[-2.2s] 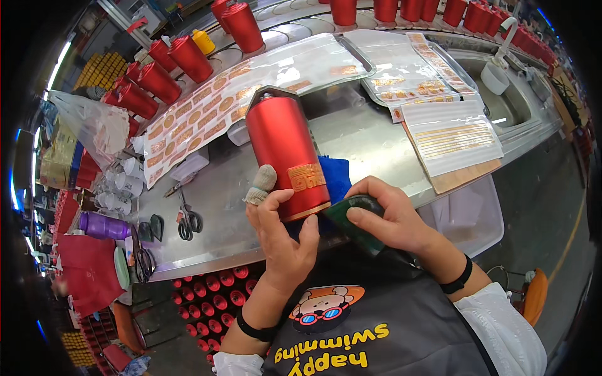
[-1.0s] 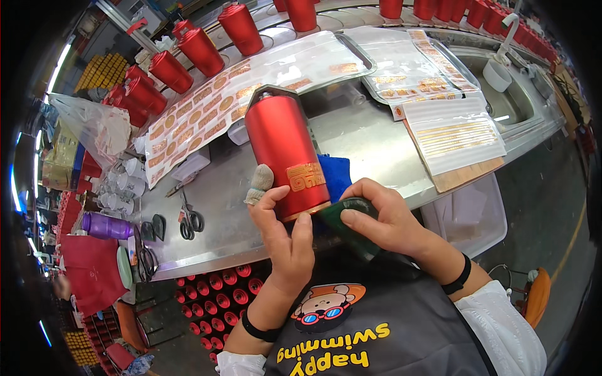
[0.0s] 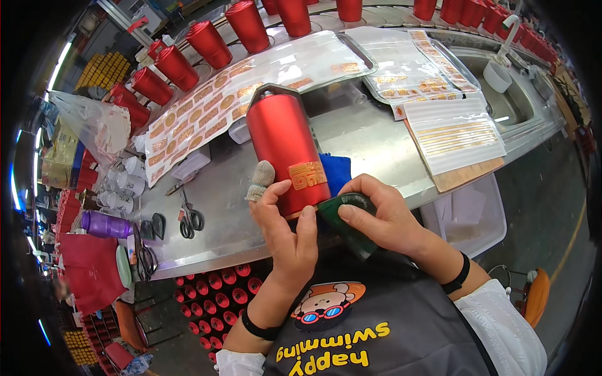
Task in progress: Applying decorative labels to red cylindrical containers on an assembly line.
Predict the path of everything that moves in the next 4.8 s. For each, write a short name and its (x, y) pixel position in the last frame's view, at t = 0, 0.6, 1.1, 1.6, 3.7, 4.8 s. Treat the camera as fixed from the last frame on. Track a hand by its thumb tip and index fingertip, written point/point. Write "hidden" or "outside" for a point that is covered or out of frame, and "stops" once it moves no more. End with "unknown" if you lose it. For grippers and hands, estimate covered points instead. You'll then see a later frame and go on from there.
left hand: (303, 208)/(282, 182) (303, 207)/(283, 181) (298, 232)/(302, 227) (297, 231)/(308, 229) (305, 217)/(281, 186) (304, 213)/(298, 202)

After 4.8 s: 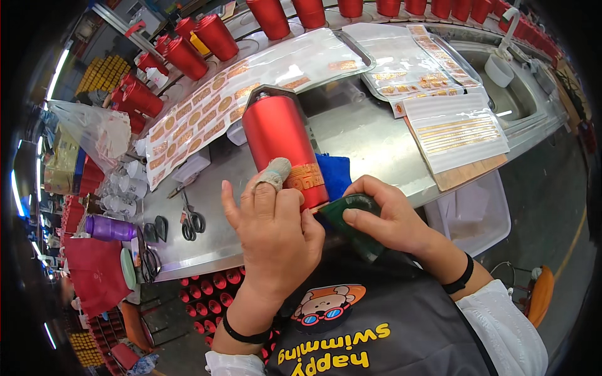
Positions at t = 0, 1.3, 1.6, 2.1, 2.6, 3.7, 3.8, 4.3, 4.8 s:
dark green squeegee: (351, 224) (347, 227) (349, 226) (349, 227) (344, 224) (346, 222) (347, 222) (357, 219) (322, 225)
left hand: (301, 215)/(295, 204) (295, 212)/(287, 193) (296, 211)/(287, 194) unknown
right hand: (346, 216)/(346, 202) (342, 219)/(342, 206) (343, 218)/(342, 205) (343, 219)/(342, 205) (339, 217)/(340, 203) (341, 214)/(343, 202) (342, 214)/(343, 201) (351, 209)/(350, 196) (349, 226)/(333, 223)

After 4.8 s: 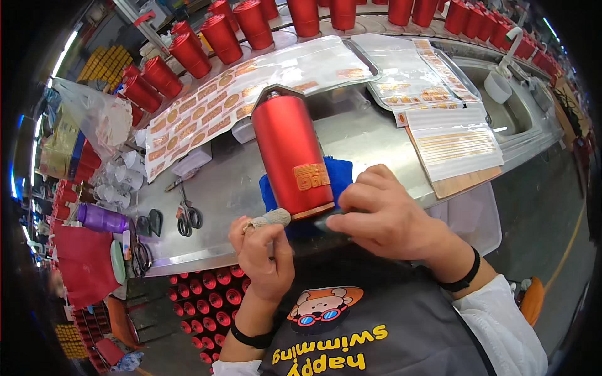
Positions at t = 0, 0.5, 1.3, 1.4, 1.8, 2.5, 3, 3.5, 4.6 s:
left hand: (279, 233)/(278, 228) (295, 214)/(282, 175) (304, 204)/(278, 168) (303, 210)/(275, 174) (305, 210)/(270, 173) (310, 206)/(295, 166) (305, 213)/(273, 177) (305, 215)/(263, 175) (299, 226)/(256, 189)
right hand: (352, 227)/(337, 222) (337, 231)/(331, 229) (348, 230)/(329, 225) (343, 230)/(330, 229) (345, 232)/(330, 230) (352, 232)/(335, 226) (345, 233)/(330, 228) (349, 234)/(332, 226) (471, 96)/(460, 90)

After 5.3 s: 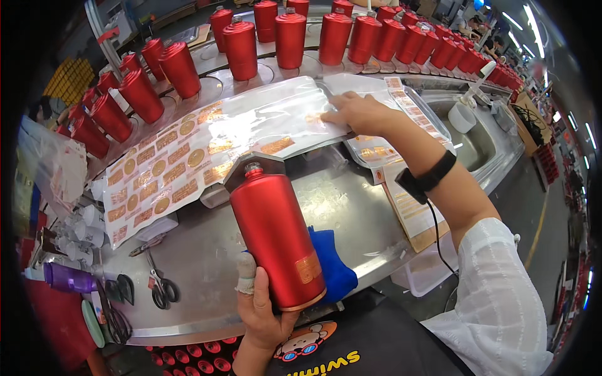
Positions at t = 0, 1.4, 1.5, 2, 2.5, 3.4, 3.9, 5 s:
dark green squeegee: hidden hidden hidden hidden hidden hidden (328, 230) (314, 265)
rectangular gold label: (317, 118) (278, 232) (274, 236) (273, 220) (263, 217) stops
left hand: (301, 304)/(257, 266) (301, 292)/(243, 240) (276, 264)/(226, 218) (269, 217)/(227, 188) (273, 220)/(226, 186) (262, 215)/(228, 180) (277, 220)/(223, 182) (273, 217)/(223, 179)
right hand: (348, 124)/(328, 122) (281, 205)/(283, 194) (277, 204)/(280, 194) (287, 207)/(295, 197) (280, 218)/(295, 201) (278, 208)/(292, 197) (333, 214)/(325, 189) (315, 252)/(307, 233)

